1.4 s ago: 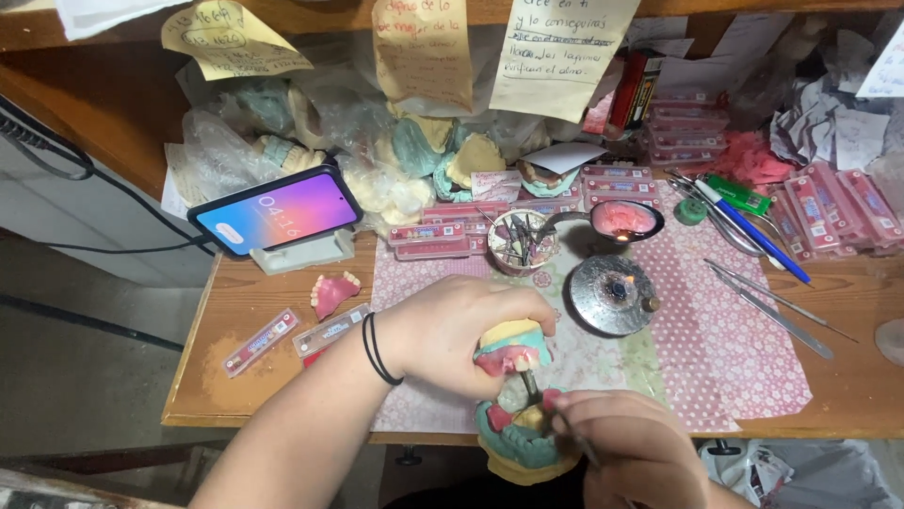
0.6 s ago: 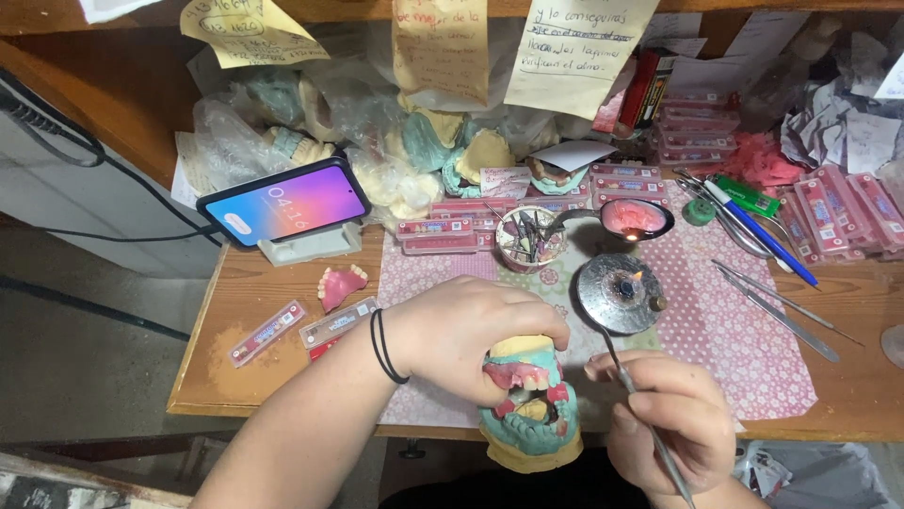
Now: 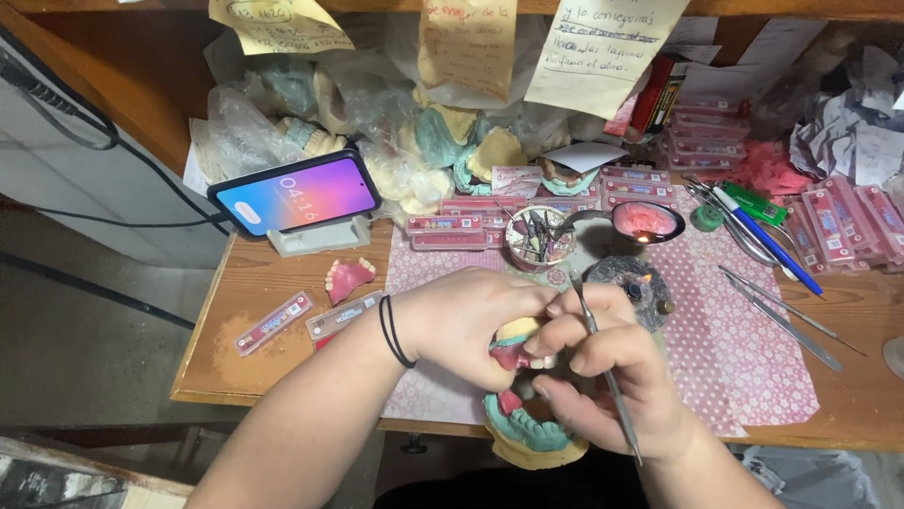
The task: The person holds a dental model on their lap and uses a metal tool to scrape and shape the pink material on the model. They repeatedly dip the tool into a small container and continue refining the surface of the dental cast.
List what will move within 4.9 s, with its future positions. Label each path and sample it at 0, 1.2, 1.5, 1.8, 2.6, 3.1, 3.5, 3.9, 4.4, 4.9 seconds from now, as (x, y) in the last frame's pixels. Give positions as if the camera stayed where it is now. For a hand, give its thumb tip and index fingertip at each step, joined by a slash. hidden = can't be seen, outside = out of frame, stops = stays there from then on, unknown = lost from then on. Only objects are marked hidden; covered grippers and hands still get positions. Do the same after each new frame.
yellow and teal dental model on hinged articulator: (530, 392) (528, 392) (528, 391) (528, 391) (528, 391) (528, 391) (529, 390) (531, 389) (548, 387) (553, 382)
metal wax knife with round handle: (609, 376) (595, 363) (595, 363) (594, 363) (596, 363) (597, 365) (599, 364) (645, 368) (732, 344) (718, 346)
left hand: (518, 377)/(527, 349) (508, 368)/(528, 336) (509, 366)/(532, 337) (517, 374)/(531, 339) (510, 370)/(526, 337) (509, 367)/(530, 335) (511, 368)/(529, 335) (511, 370)/(530, 330) (534, 357)/(563, 307) (539, 345)/(558, 288)
right hand: (544, 379)/(584, 372) (536, 367)/(575, 362) (535, 367)/(576, 360) (529, 377)/(575, 359) (536, 370)/(576, 361) (536, 369)/(575, 363) (537, 370)/(576, 362) (588, 374)/(612, 353) (714, 315)/(677, 291) (698, 320)/(697, 313)

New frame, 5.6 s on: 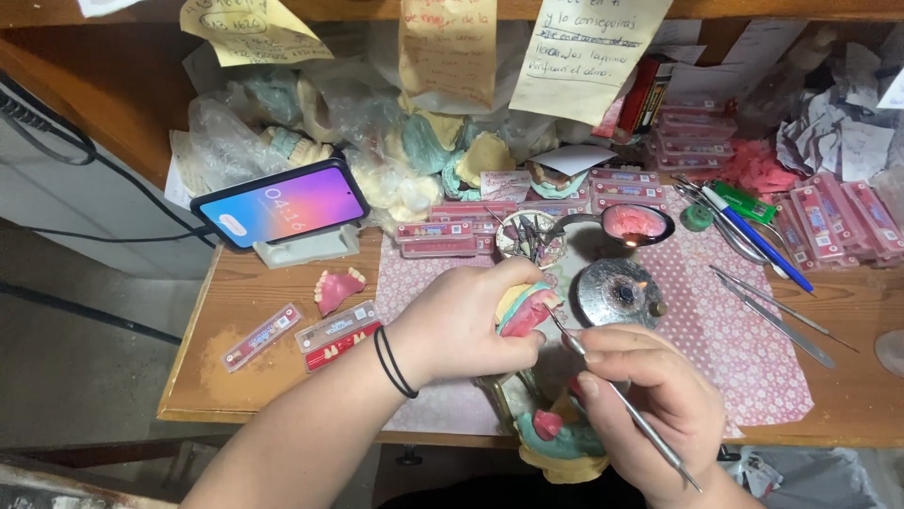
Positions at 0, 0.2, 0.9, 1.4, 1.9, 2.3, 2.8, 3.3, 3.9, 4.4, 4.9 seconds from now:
yellow and teal dental model on hinged articulator: (540, 382) (538, 382) (538, 383) (537, 382) (540, 384) (540, 388) (542, 384) (538, 399) (528, 399) (516, 385) (513, 388)
metal wax knife with round handle: (621, 400) (619, 400) (614, 398) (609, 399) (643, 421) (566, 333) (657, 265) (737, 205) (793, 329) (711, 323) (719, 326)
left hand: (535, 341)/(537, 285) (535, 340)/(538, 287) (530, 339)/(537, 288) (526, 340)/(536, 289) (529, 339)/(537, 284) (531, 345)/(531, 300) (529, 345)/(534, 288) (526, 368)/(548, 303) (504, 365)/(546, 322) (487, 364)/(533, 315) (498, 391)/(536, 301)
right hand: (588, 379)/(593, 365) (585, 379)/(589, 361) (582, 380)/(581, 364) (576, 385)/(579, 372) (599, 395)/(604, 375) (547, 334)/(561, 347) (606, 295)/(645, 340) (672, 209)/(719, 210) (778, 296)/(777, 302) (705, 327)/(697, 316) (550, 488)/(571, 346)

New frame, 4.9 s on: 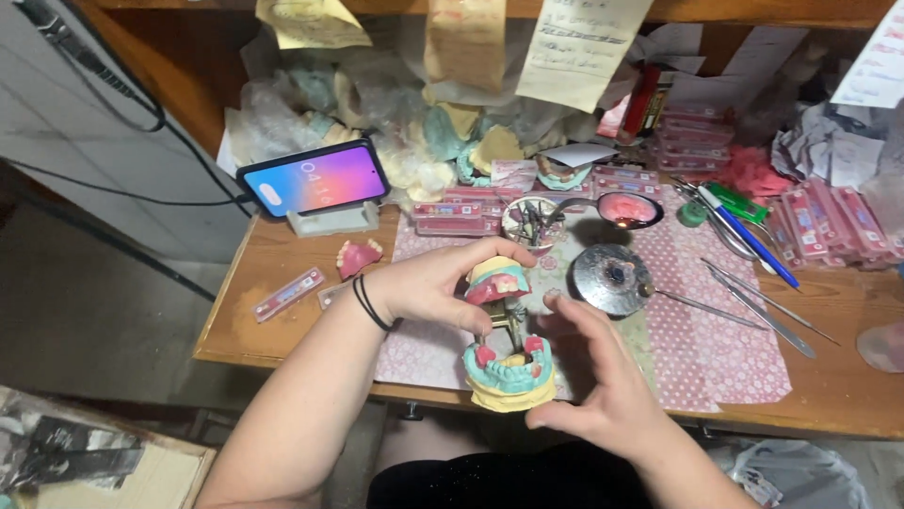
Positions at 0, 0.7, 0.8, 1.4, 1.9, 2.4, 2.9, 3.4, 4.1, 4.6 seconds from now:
yellow and teal dental model on hinged articulator: (506, 334) (505, 351) (504, 352) (505, 353) (506, 357) (499, 357) (499, 358) (507, 353) (501, 351) (495, 357)
slim double-ended metal spatula: (768, 300) (768, 300) (768, 300) (768, 300) (768, 300) (768, 300) (768, 300) (768, 300) (707, 304) (636, 308)
left hand: (491, 332)/(531, 263) (480, 408)/(526, 298) (481, 411)/(527, 301) (484, 412)/(527, 304) (496, 409)/(529, 307) (506, 440)/(503, 303) (520, 401)/(494, 309) (527, 398)/(495, 308) (526, 390)/(488, 316) (520, 400)/(479, 352)
right hand: (533, 424)/(559, 303) (521, 412)/(537, 305) (523, 411)/(537, 307) (522, 412)/(540, 313) (522, 414)/(540, 313) (518, 413)/(530, 316) (517, 418)/(531, 314) (795, 303)/(796, 284) (788, 295)/(800, 289) (575, 337)/(591, 324)

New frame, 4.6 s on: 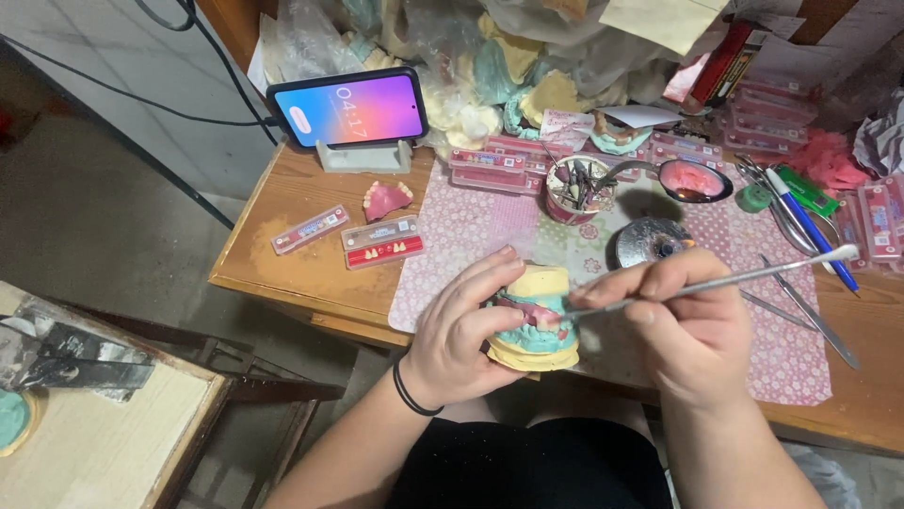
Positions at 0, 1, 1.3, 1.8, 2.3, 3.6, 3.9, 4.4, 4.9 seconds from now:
slim double-ended metal spatula: (713, 284) (652, 329) (625, 329) (624, 329) (624, 332) (698, 313) (702, 327) (704, 336) (705, 339)
left hand: (554, 368)/(520, 312) (556, 365)/(522, 273) (557, 368)/(521, 268) (557, 368)/(524, 269) (555, 367)/(525, 273) (545, 361)/(523, 323) stops
right hand: (634, 308)/(655, 296) (604, 329)/(620, 313) (564, 380)/(609, 320) (566, 376)/(612, 322) (564, 373)/(617, 326) (619, 323)/(642, 311) (614, 331)/(634, 324) (609, 336)/(630, 327) (609, 335)/(628, 329)

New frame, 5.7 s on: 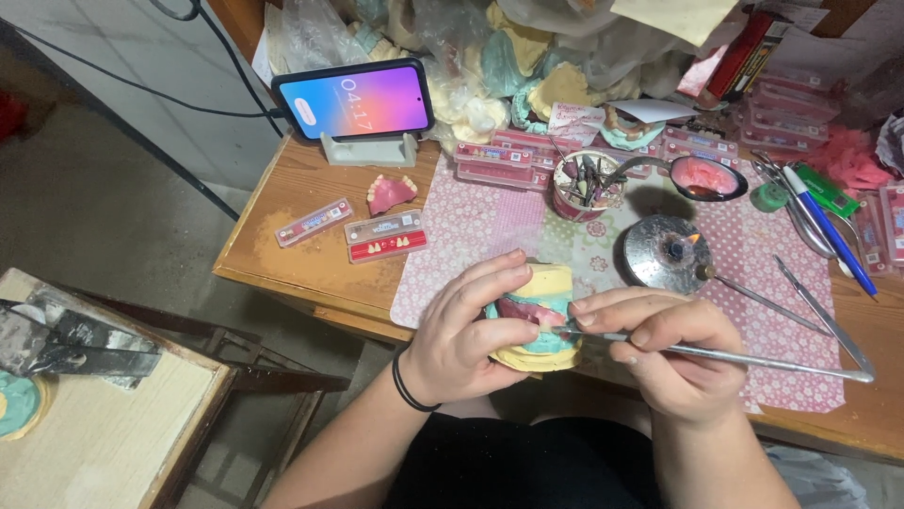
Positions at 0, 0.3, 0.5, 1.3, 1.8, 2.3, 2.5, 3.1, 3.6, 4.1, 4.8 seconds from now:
slim double-ended metal spatula: (713, 355) (713, 356) (712, 361) (702, 373) (702, 367) (703, 365) (707, 365) (713, 361) (704, 370) stops
right hand: (617, 350)/(641, 344) (614, 350)/(635, 342) (612, 351)/(633, 342) (608, 371)/(631, 361) (606, 364)/(634, 352) (608, 362)/(634, 351) (609, 362)/(635, 350) (624, 360)/(647, 349) (612, 365)/(638, 352) (612, 363)/(637, 352) (609, 358)/(634, 350)

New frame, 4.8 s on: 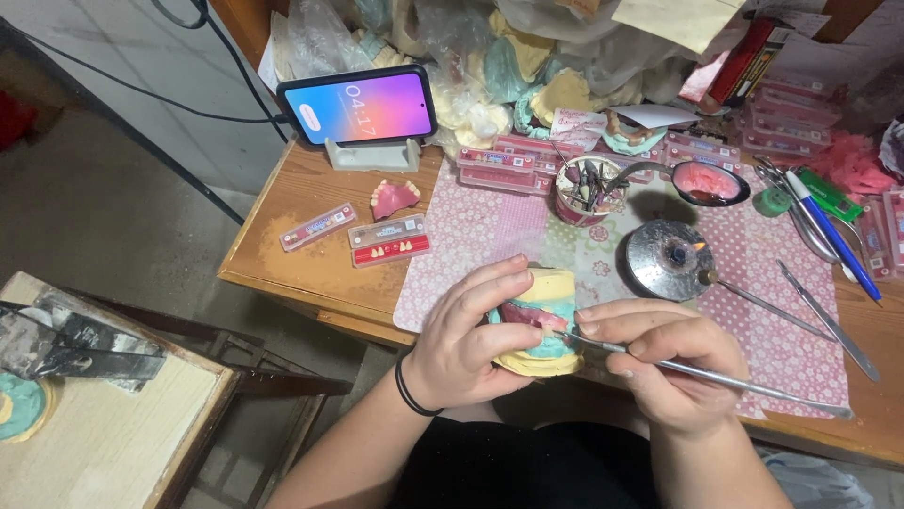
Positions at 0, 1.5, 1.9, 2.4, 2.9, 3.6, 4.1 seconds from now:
slim double-ended metal spatula: (703, 373) (695, 395) (695, 392) (700, 392) (616, 422) (622, 415) (645, 416)
right hand: (612, 361)/(637, 353) (602, 376)/(630, 373) (603, 375)/(633, 372) (614, 377)/(643, 373) (558, 405)/(583, 399) (565, 400)/(597, 393) (587, 399)/(624, 403)

